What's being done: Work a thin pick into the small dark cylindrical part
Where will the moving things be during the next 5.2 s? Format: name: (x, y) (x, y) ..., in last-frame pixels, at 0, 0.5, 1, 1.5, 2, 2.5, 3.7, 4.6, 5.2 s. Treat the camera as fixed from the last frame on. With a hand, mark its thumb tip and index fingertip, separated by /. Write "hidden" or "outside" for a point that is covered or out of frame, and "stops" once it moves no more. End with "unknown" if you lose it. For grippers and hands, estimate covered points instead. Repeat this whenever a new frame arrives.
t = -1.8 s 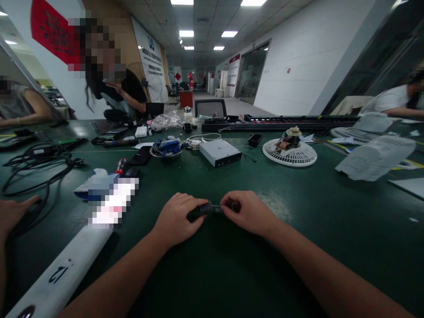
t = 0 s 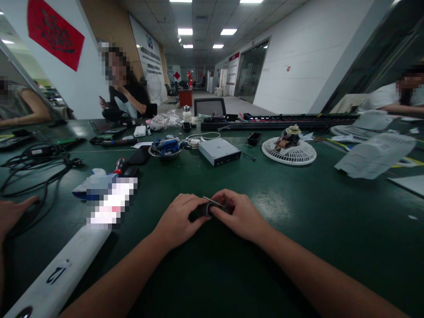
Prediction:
small dark cylindrical part: (199, 211) (195, 205) (196, 209) (196, 210) (197, 211) (197, 212) (195, 208) (202, 219) (203, 220)
small round metal cap: (209, 210) (204, 204) (206, 207) (205, 208) (207, 210) (206, 211) (203, 206) hidden hidden
left hand: (206, 216)/(210, 206) (201, 211)/(203, 199) (201, 213)/(205, 202) (200, 214)/(205, 203) (200, 215)/(206, 203) (200, 215)/(206, 204) (201, 211)/(203, 200) (209, 223)/(214, 211) (210, 223)/(215, 212)
right hand: (213, 210)/(210, 204) (220, 209)/(216, 209) (221, 208)/(216, 209) (219, 211)/(214, 212) (219, 212)/(215, 215) (220, 215)/(217, 218) (219, 220)/(221, 216) (211, 220)/(215, 210) (212, 222)/(219, 215)

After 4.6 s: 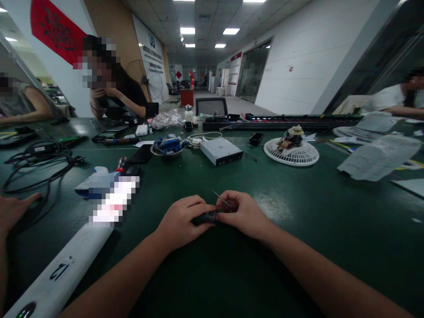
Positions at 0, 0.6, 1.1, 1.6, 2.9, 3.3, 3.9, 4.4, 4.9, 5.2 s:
small dark cylindrical part: (203, 218) (205, 220) (197, 206) (197, 207) (197, 208) (196, 208) (197, 208) (194, 205) (199, 211) (200, 211)
thin metal pick with dark handle: (226, 203) (228, 204) (225, 201) (225, 207) (222, 206) (223, 207) (230, 195) (226, 202) (222, 210) (223, 211)
left hand: (211, 222)/(216, 211) (212, 222)/(217, 211) (203, 210)/(205, 199) (203, 211)/(207, 199) (204, 213)/(206, 200) (201, 213)/(206, 200) (202, 213)/(207, 200) (201, 209)/(202, 197) (205, 217)/(209, 202) (206, 217)/(210, 202)
right hand: (213, 219)/(216, 209) (214, 221)/(221, 215) (224, 204)/(219, 203) (224, 209)/(217, 209) (224, 209)/(218, 207) (223, 208)/(216, 207) (223, 201)/(222, 202) (224, 203)/(220, 202) (219, 212)/(214, 211) (218, 213)/(215, 212)

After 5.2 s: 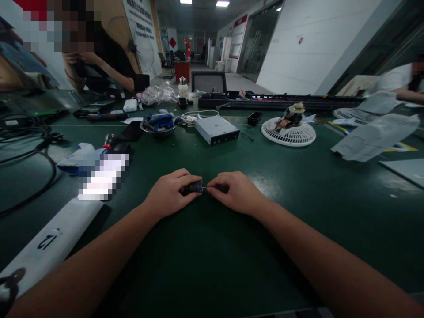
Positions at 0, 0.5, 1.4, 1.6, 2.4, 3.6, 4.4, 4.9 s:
small dark cylindrical part: (191, 187) (192, 187) (189, 185) (191, 187) (194, 190) (197, 194) (192, 184) (190, 182)
thin metal pick with dark handle: (215, 187) (210, 185) (220, 175) (220, 176) (223, 175) (222, 178) (213, 178) (216, 184)
left hand: (197, 193)/(202, 179) (197, 192)/(202, 179) (194, 190)/(199, 178) (197, 192)/(201, 179) (202, 197)/(207, 181) (203, 200)/(210, 185) (200, 190)/(203, 177) (196, 188)/(200, 174)
right hand: (210, 189)/(207, 189) (205, 186)/(203, 179) (209, 191)/(208, 183) (210, 188)/(205, 182) (207, 187)/(209, 185) (205, 193)/(210, 191) (208, 182)/(208, 175) (214, 186)/(209, 185)

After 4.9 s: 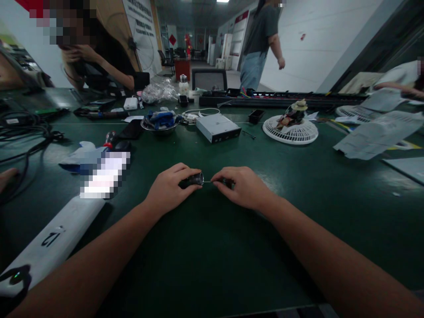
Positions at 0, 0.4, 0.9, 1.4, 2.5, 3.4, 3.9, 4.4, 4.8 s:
small dark cylindrical part: (191, 180) (192, 181) (191, 181) (185, 173) (194, 189) (195, 191) (197, 189) (184, 174) (190, 180)
thin metal pick with dark handle: (218, 182) (217, 181) (217, 181) (208, 188) (219, 177) (217, 181) (216, 179) (214, 176) (217, 176)
small round metal cap: (201, 179) (202, 180) (206, 183) hidden (206, 187) (207, 190) (208, 188) (194, 172) (200, 179)
left hand: (198, 186)/(201, 172) (198, 186)/(202, 172) (197, 185)/(202, 173) (191, 178)/(193, 166) (203, 195)/(207, 183) (205, 200)/(210, 184) (205, 196)/(209, 181) (193, 179)/(192, 167) (197, 185)/(199, 174)
right hand: (216, 184)/(210, 183) (213, 184)/(208, 182) (215, 184)/(209, 183) (202, 194)/(204, 183) (208, 186)/(209, 184) (207, 189)/(208, 186) (208, 187)/(207, 183) (215, 178)/(206, 176) (217, 179)/(212, 177)

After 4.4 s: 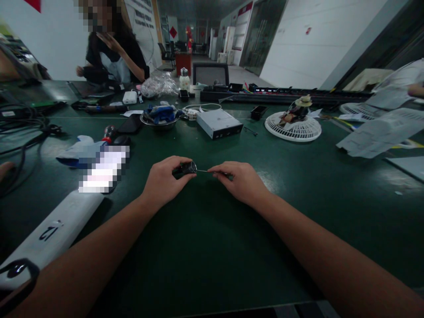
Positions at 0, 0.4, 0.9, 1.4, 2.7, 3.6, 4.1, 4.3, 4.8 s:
small dark cylindrical part: (185, 170) (191, 176) (188, 171) (188, 173) (189, 175) (183, 169) stops
thin metal pick with dark handle: (215, 172) (218, 172) (220, 166) (221, 172) (222, 175) (231, 157) (225, 152) (228, 157) (213, 173)
small round metal cap: (194, 168) (200, 175) (197, 169) (197, 171) (199, 175) (210, 152) (210, 151) (209, 152) (206, 159)
left hand: (194, 175)/(193, 163) (198, 181)/(200, 170) (194, 175)/(196, 163) (195, 177)/(197, 164) (194, 179)/(199, 169) (189, 173)/(191, 162) stops
right hand: (216, 174)/(207, 172) (218, 175)/(213, 173) (221, 170)/(216, 166) (219, 173)/(219, 172) (217, 174)/(224, 175) (231, 154)/(226, 159) (226, 155)/(225, 154) (225, 158)/(224, 157) (215, 178)/(209, 173)

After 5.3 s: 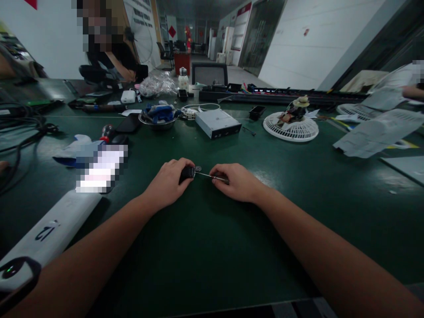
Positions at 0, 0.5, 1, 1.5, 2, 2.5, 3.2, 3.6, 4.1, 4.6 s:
small dark cylindrical part: (187, 173) (191, 177) (195, 179) (196, 180) (196, 181) (182, 169) (184, 172) (186, 173) (180, 162) (182, 169)
thin metal pick with dark handle: (215, 178) (224, 165) (218, 165) (210, 170) (217, 163) (215, 166) (217, 170) (218, 168) (220, 161) (218, 159)
small round metal cap: (198, 168) (198, 168) (211, 173) (207, 179) (206, 180) (190, 168) (193, 171) (198, 174) (204, 181) hidden
left hand: (190, 178)/(193, 169) (194, 181)/(203, 170) (198, 185)/(205, 173) (203, 187)/(206, 174) (202, 189)/(206, 175) (190, 174)/(188, 162) (191, 176)/(192, 167) (192, 177)/(194, 169) (187, 165)/(186, 151) (188, 172)/(184, 155)
right hand: (215, 181)/(210, 178) (223, 172)/(224, 170) (213, 175)/(212, 173) (206, 179)/(205, 173) (206, 178)/(208, 172) (218, 171)/(210, 164) (217, 172)/(210, 169) (216, 171)/(211, 172) (216, 166)/(224, 176) (212, 173)/(218, 174)

